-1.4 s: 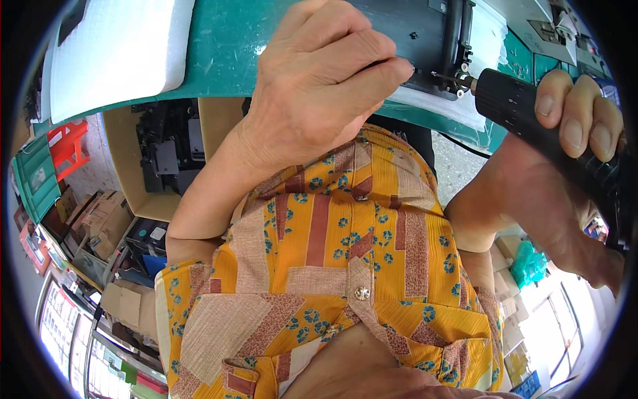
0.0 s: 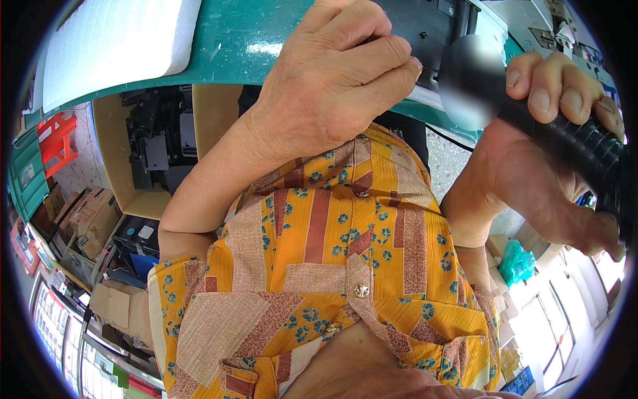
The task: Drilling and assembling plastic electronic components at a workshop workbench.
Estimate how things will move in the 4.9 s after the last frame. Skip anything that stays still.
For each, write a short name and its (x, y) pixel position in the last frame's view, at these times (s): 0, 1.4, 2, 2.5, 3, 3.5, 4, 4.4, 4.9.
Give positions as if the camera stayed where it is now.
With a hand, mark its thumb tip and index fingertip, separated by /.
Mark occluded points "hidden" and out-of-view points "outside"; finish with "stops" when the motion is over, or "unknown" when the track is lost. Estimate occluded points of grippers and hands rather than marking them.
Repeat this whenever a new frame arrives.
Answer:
black electric screwdriver: (548, 130) (613, 236) hidden hidden hidden hidden hidden hidden hidden
black plastic plate with roller: (424, 35) (407, 22) (397, 31) (399, 34) (407, 26) (407, 26) (408, 25) stops
left hand: (392, 81)/(405, 63) (373, 83)/(396, 70) (358, 94)/(381, 85) (361, 97)/(384, 84) (370, 83)/(395, 77) (369, 85)/(394, 78) (370, 83)/(403, 75) stops
right hand: (597, 262)/(594, 133) (579, 319)/(615, 193) unknown

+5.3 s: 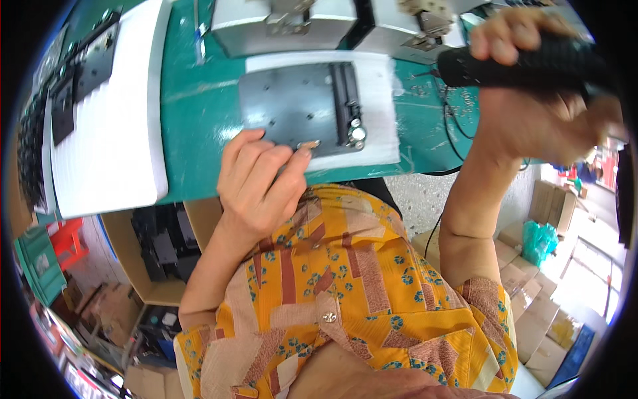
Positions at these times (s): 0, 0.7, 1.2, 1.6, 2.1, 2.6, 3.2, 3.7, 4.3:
black electric screwdriver: (533, 66) (385, 134) (382, 133) (395, 127) (368, 161) (457, 122) (456, 65) (475, 53) (475, 45)
black plastic plate with roller: (302, 108) (316, 106) (318, 101) (317, 100) (316, 98) (314, 83) (348, 62) (293, 48) (164, 237)
left hand: (294, 164)/(304, 151) (304, 170)/(316, 153) (310, 173)/(318, 155) (311, 173)/(318, 154) (316, 175)/(320, 162) (307, 148)/(313, 135) (346, 110)/(317, 40) (372, 87)/(342, 28) (182, 255)/(134, 220)

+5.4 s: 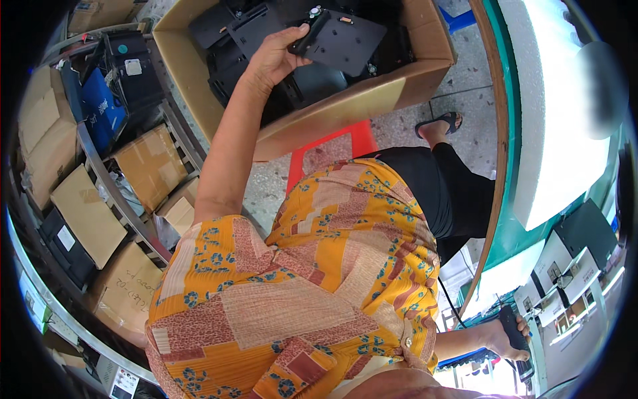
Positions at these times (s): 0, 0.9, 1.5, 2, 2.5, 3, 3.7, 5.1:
black electric screwdriver: (515, 337) (516, 336) (516, 339) (516, 335) (502, 337) (503, 340) (504, 347) (503, 346)
black plastic plate with roller: (341, 40) (365, 64) (375, 61) (377, 64) hidden hidden hidden hidden
black plastic plate with roller: (589, 77) (589, 77) (589, 77) (589, 77) (589, 77) (589, 77) (594, 84) (508, 276)
left hand: (306, 28)/(313, 31) (373, 48)/(386, 42) (381, 51)/(386, 48) (381, 52)/(390, 48) (351, 17)/(352, 10) (584, 111)/(573, 105) (584, 66)/(581, 67) (514, 262)/(508, 260)
right hand: (530, 353)/(527, 334) (528, 352)/(527, 332) (529, 355)/(527, 338) (528, 354)/(528, 336) (505, 351)/(514, 330) (501, 351)/(515, 327) (497, 356)/(514, 331) (484, 364)/(515, 338)

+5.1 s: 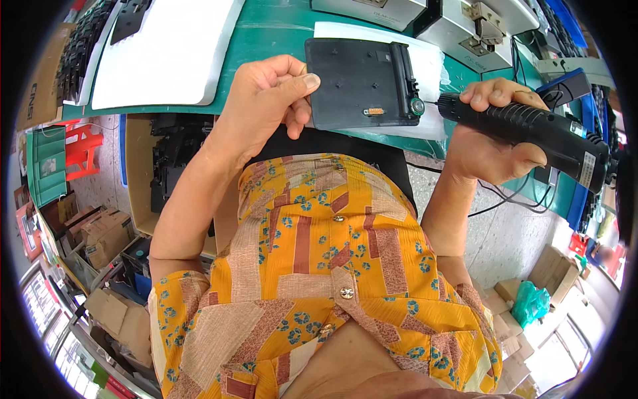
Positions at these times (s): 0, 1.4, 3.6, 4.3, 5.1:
black electric screwdriver: (526, 130) (507, 123) (516, 121) (547, 100) outside
black plastic plate with roller: (363, 84) (364, 80) (370, 61) (366, 65) (371, 69)
left hand: (316, 77)/(311, 88) (344, 105)/(351, 100) (387, 124)/(412, 109) (398, 134)/(411, 116) (405, 139)/(415, 121)
right hand: (536, 191)/(525, 96) (555, 243)/(553, 121) (563, 220)/(535, 101) (609, 202)/(581, 74) unknown

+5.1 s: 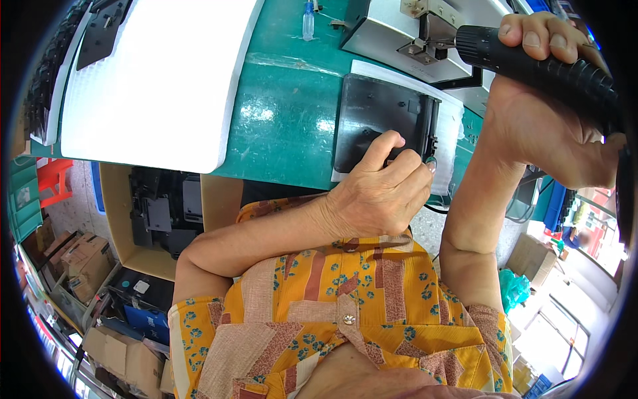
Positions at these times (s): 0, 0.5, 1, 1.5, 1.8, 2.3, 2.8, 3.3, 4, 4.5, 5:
black electric screwdriver: (546, 75) (546, 126) (528, 175) (524, 173) (523, 175) (516, 186) (523, 216) hidden hidden hidden hidden
left hand: (414, 188)/(425, 173) (411, 189)/(426, 169) (409, 180)/(430, 166) (410, 178)/(430, 165) (409, 181)/(431, 165) (406, 189)/(427, 168) (407, 186)/(420, 168) (419, 185)/(420, 177) (423, 192)/(423, 182) (422, 189)/(424, 180) (401, 177)/(420, 164)
right hand: (613, 176)/(578, 57) (600, 221)/(588, 131) (569, 249)/(558, 166) (562, 247)/(554, 170) (561, 256)/(557, 182) (560, 289)/(555, 177) (527, 302)/(527, 190) unknown

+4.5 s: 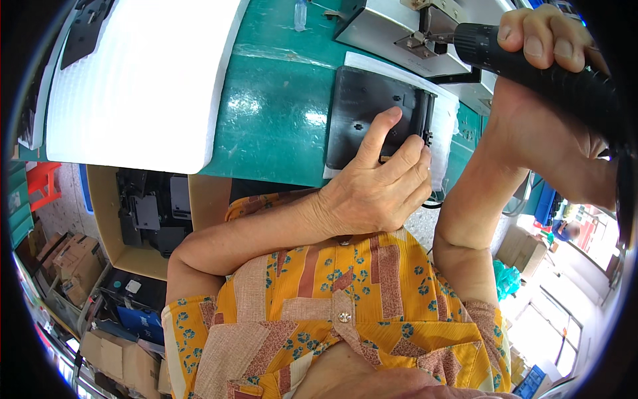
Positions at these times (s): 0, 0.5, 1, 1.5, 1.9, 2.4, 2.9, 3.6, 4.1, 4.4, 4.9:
black electric screwdriver: hidden hidden hidden (507, 197) (500, 230) (509, 241) (529, 198) (524, 191) (517, 196) stops
black plastic plate with roller: (380, 112) (378, 105) (399, 135) (398, 134) (398, 136) (402, 129) (340, 109) stops
left hand: (414, 182)/(416, 173) (392, 170)/(412, 157) (401, 149)/(427, 150) (394, 161)/(416, 152) (402, 163)/(416, 152) (394, 152)/(419, 146) (327, 136)/(323, 132) (399, 161)/(440, 126) (405, 181)/(426, 139) (402, 195)/(423, 139) (397, 209)/(417, 150)

